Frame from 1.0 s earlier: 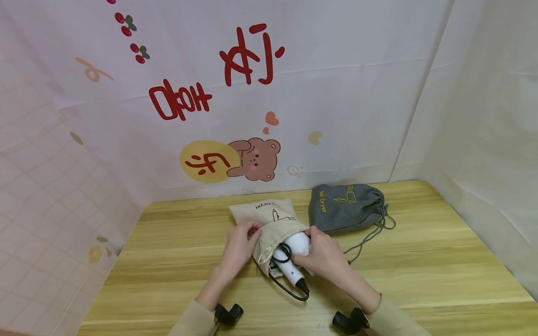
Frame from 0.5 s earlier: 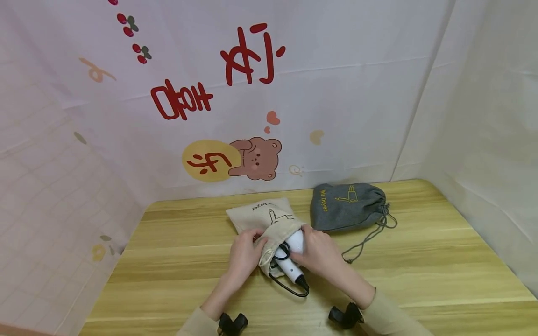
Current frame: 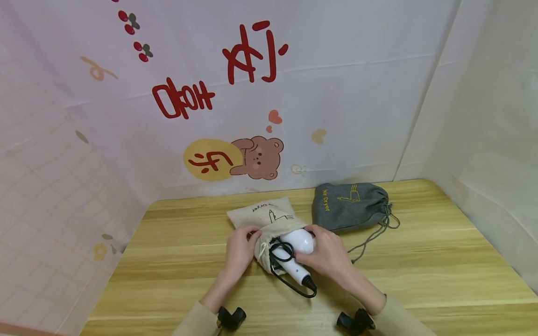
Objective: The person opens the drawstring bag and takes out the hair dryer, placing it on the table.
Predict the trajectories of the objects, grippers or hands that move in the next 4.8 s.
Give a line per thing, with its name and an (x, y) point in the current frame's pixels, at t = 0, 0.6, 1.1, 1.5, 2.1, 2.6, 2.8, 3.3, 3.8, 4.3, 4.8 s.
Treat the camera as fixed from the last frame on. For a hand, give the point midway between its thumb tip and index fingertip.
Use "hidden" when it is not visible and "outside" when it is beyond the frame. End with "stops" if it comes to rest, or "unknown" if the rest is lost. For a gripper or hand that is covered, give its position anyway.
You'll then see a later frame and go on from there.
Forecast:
beige drawstring bag: (266, 221) (267, 220) (267, 220) (265, 220) (265, 218) (265, 215) (265, 214) (261, 211) (261, 211) (259, 212) (258, 216)
left hand: (262, 233) (257, 225) (259, 235) (259, 242) (252, 231) (249, 226) (248, 225) (245, 221) (244, 222) (242, 222) (239, 222)

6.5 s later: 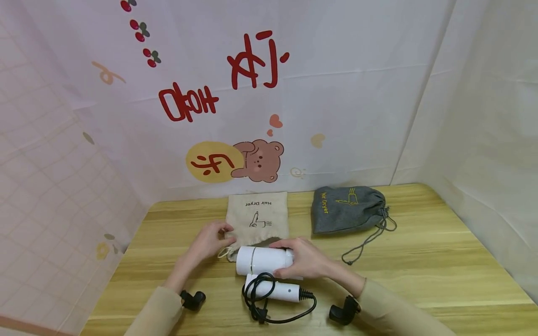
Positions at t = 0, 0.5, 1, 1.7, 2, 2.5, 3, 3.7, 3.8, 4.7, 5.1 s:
left hand: (234, 238) (232, 241) (232, 239) (231, 237) (231, 237) (233, 229) (247, 238) (275, 248) (279, 249) (316, 253) (328, 251)
right hand: (271, 263) (265, 265) (264, 264) (261, 264) (261, 264) (271, 255) (298, 258) (335, 242) (341, 239) (375, 213) (377, 207)

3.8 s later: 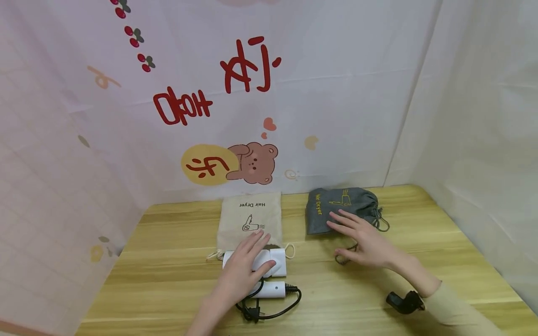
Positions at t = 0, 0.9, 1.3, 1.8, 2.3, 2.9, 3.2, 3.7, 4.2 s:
dark gray drawstring bag: (340, 209) (340, 209) (340, 209) (341, 210) (340, 212) (340, 214) (337, 217) stops
left hand: (272, 250) (308, 253) (320, 251) (331, 251) (337, 254) (345, 248) (346, 248) (343, 246) (341, 243)
right hand: (333, 239) (368, 214) (370, 208) (368, 205) (368, 212) (361, 221) (356, 224) (347, 226) (341, 226)

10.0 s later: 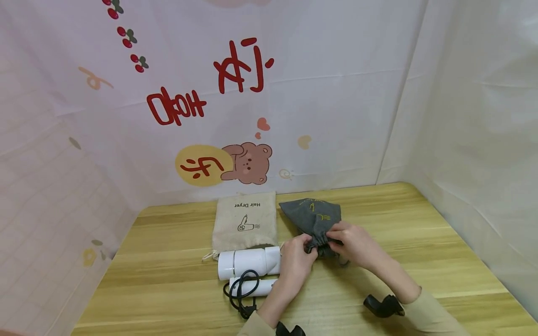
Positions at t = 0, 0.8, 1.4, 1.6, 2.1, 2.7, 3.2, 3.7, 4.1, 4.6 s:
right hand: (329, 243) (326, 238) (333, 229) (335, 226) (335, 223) (341, 220) (344, 215) (346, 210) (348, 207) (350, 201)

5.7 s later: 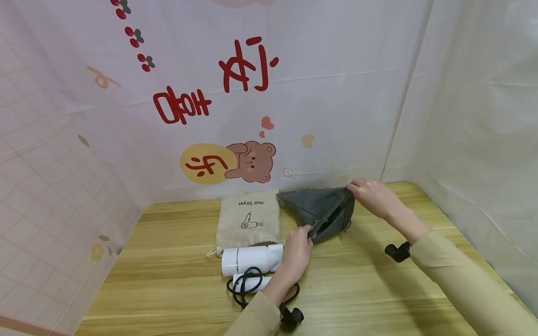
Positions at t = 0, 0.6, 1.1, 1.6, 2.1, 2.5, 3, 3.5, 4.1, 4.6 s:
left hand: (313, 236) (319, 244) (315, 231) (314, 216) (320, 204) (322, 204) (317, 209) (312, 207) (310, 204) (311, 209)
right hand: (353, 192) (343, 207) (350, 215) (350, 228) (344, 233) (342, 232) (343, 228) (339, 225) stops

